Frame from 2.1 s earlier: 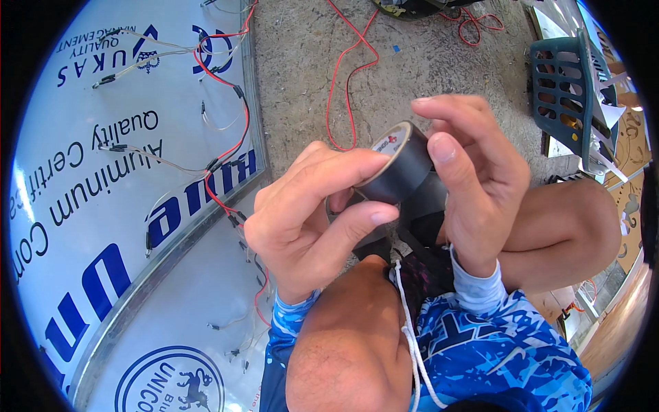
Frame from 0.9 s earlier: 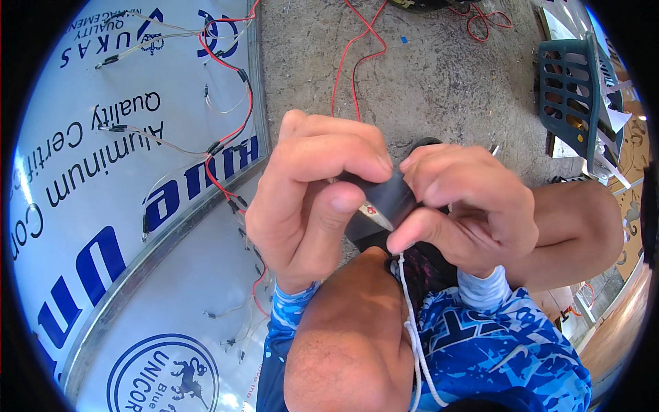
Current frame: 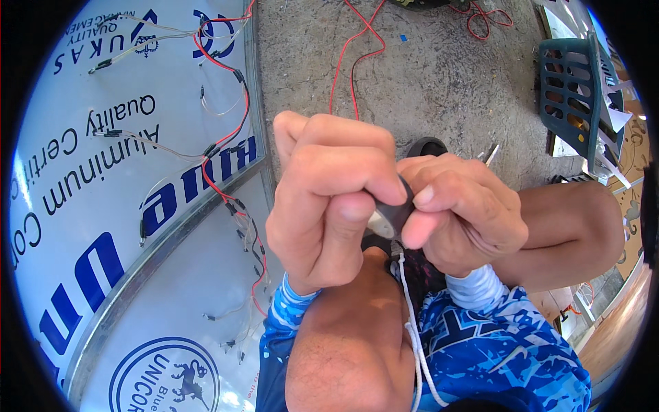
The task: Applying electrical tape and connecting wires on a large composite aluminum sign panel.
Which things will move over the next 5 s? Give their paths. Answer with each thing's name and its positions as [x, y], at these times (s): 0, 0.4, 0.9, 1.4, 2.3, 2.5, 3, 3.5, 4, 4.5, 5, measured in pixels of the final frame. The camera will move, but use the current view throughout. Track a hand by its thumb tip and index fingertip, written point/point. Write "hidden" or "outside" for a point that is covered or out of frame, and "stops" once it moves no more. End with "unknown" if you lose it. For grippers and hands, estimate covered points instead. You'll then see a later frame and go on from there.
black electrical tape roll: [389, 211] [378, 215] [383, 217] [350, 203] [353, 199] [349, 202] [345, 204] [355, 208] [361, 212] [373, 195] [372, 159]
left hand: [374, 211]/[373, 175] [349, 212]/[360, 187] [371, 215]/[378, 187] [311, 202]/[334, 175] [319, 190]/[326, 171] [307, 196]/[316, 170] [304, 203]/[318, 174] [315, 232]/[330, 186] [330, 227]/[346, 188] [397, 207]/[382, 160] [386, 120]/[374, 117]
right hand: [378, 234]/[407, 193] [373, 235]/[402, 201] [405, 194]/[414, 181] [397, 185]/[410, 165] [385, 153]/[391, 162] [379, 190]/[386, 184] [375, 194]/[372, 178] [386, 209]/[405, 188] [394, 207]/[403, 197] [395, 172]/[416, 166] [436, 141]/[451, 96]

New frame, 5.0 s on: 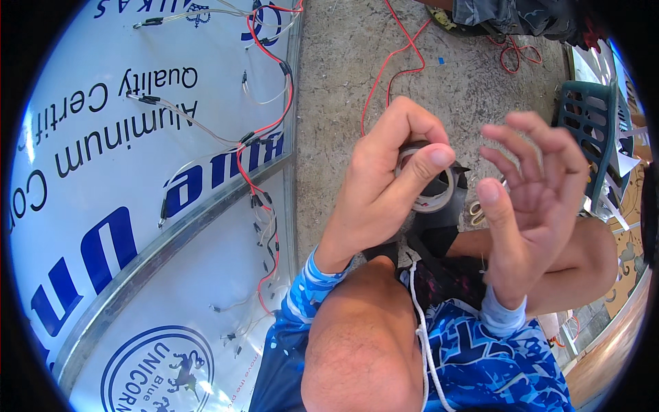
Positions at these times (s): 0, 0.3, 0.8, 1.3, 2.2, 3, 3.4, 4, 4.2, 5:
black electrical tape roll: [428, 179] [442, 166] [445, 173] [557, 133] hidden [614, 208] [595, 153] hidden hidden hidden
short black tape strip: hidden hidden hidden [586, 173] hidden [611, 198] [593, 148] [542, 123] [540, 122] [558, 124]
left hand: [448, 148]/[435, 141] [471, 173]/[455, 139] [440, 210]/[432, 182] [552, 176]/[544, 155] unknown
right hand: [490, 176]/[507, 141] [469, 168]/[476, 156] [482, 143]/[487, 150] [602, 195]/[604, 197] unknown

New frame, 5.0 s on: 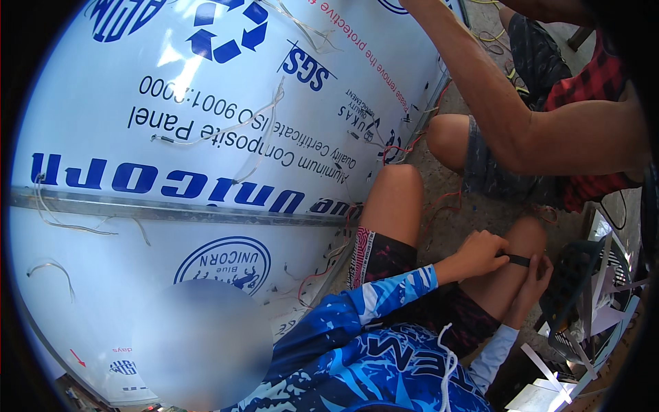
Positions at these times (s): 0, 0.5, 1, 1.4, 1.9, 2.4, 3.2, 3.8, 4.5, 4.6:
black electrical tape roll: hidden [479, 239] [481, 245] [474, 246] [474, 246] [474, 246] [474, 248] [472, 241] [514, 243] [515, 243]
scissors with cream handles: hidden hidden hidden hidden [515, 331] [448, 320] [454, 304] [454, 299] [532, 260] [533, 259]
short black tape strip: [518, 261] [505, 251] [507, 253] [503, 256] [503, 257] [502, 259] [503, 262] stops
left hand: [507, 259]/[505, 252] [488, 255]/[488, 245] [482, 253]/[466, 249] [478, 261]/[469, 258] [479, 256]/[474, 250] [477, 254]/[482, 243] [479, 258]/[485, 245] [477, 250]/[481, 237] [510, 253]/[511, 246] [511, 254]/[512, 247]
right hand: [537, 256]/[542, 255] [474, 306]/[472, 306] [464, 306]/[462, 306] [463, 307]/[460, 307] [497, 348]/[497, 338] [426, 348]/[440, 331] [435, 328]/[448, 316] [439, 320]/[446, 316] [530, 276]/[529, 272] [532, 275]/[532, 270]

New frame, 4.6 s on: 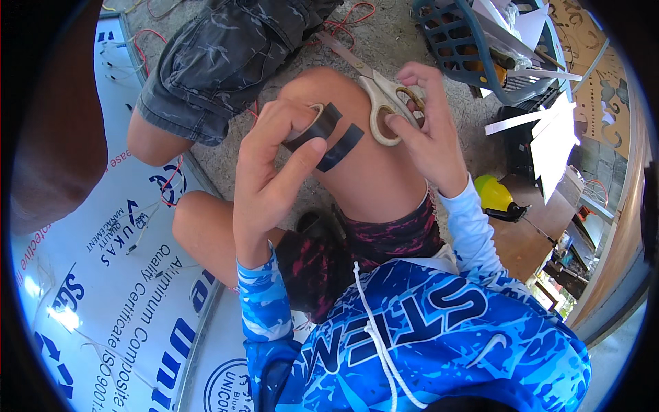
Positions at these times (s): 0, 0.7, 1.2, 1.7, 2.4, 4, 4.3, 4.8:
black electrical tape roll: [309, 127] [352, 125] [294, 155] [296, 156] hidden [358, 230] [357, 240] [335, 243]
scissors with cream handles: [375, 82] [355, 74] [345, 64] [349, 66] hidden [421, 290] [398, 279] [393, 271]
long black tape strip: hidden hidden [330, 145] [322, 132] [314, 130] [416, 216] [415, 217] [399, 212]
left hand: [319, 146]/[313, 134] [356, 161]/[348, 136] [309, 170]/[294, 159] [315, 158]/[295, 155] [285, 160]/[272, 150] [373, 236]/[376, 214] [373, 250]/[374, 227] [355, 247]/[347, 226]
right hand: [395, 105]/[389, 98] [373, 115]/[382, 108] [367, 134]/[378, 126] [340, 109]/[361, 106] [336, 111]/[369, 82] [419, 340]/[411, 301] [401, 327]/[398, 289] [399, 322]/[400, 284]

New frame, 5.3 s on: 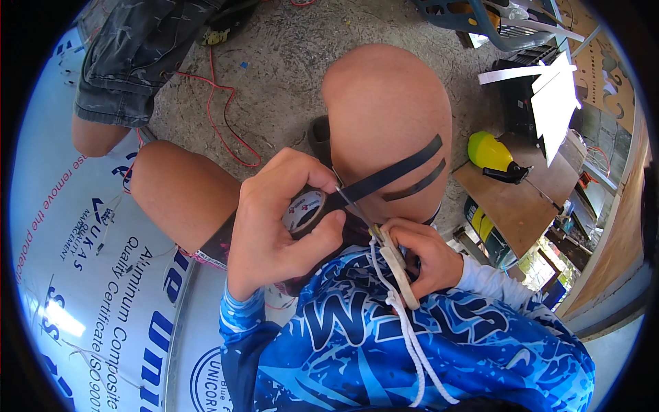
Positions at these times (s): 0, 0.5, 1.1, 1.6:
black electrical tape roll: [307, 211] [313, 207] [274, 200] hidden
scissors with cream handles: [379, 239] [380, 230] [521, 235] hidden
left hand: [332, 219]/[325, 190] [337, 215]/[328, 186] [271, 183]/[277, 167] [130, 244]/[115, 220]
right hand: [392, 304]/[393, 253] [393, 289]/[396, 249] [496, 307]/[479, 246] [390, 106]/[397, 102]

